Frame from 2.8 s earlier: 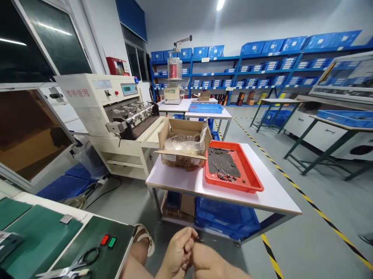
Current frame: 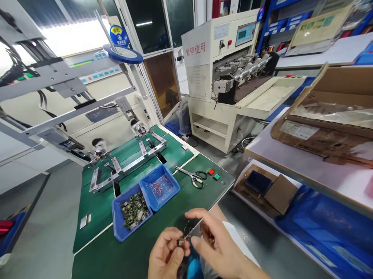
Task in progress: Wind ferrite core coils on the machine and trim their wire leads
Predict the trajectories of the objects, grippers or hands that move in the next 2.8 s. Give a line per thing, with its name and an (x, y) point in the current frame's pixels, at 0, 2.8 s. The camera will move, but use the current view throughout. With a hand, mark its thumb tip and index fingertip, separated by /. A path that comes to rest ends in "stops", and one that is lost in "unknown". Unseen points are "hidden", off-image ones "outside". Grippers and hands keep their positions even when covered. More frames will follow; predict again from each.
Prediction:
toothed ferrite core with wire: (181, 243) (186, 251)
left hand: (181, 247)/(177, 237) (182, 255)/(186, 242)
right hand: (192, 236)/(189, 225) (194, 220)/(199, 236)

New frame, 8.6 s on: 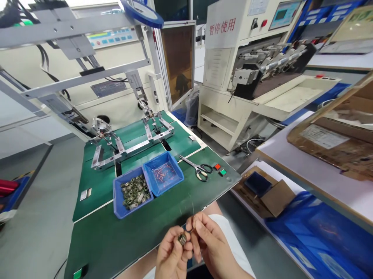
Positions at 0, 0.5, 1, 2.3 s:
toothed ferrite core with wire: (182, 239) (184, 243) (185, 247) (191, 237)
thin copper wire strand: (193, 217) (194, 235) (204, 261) (211, 238)
right hand: (196, 218)/(189, 229) (202, 225)/(204, 242) (203, 228)/(200, 234) (261, 230)/(262, 230)

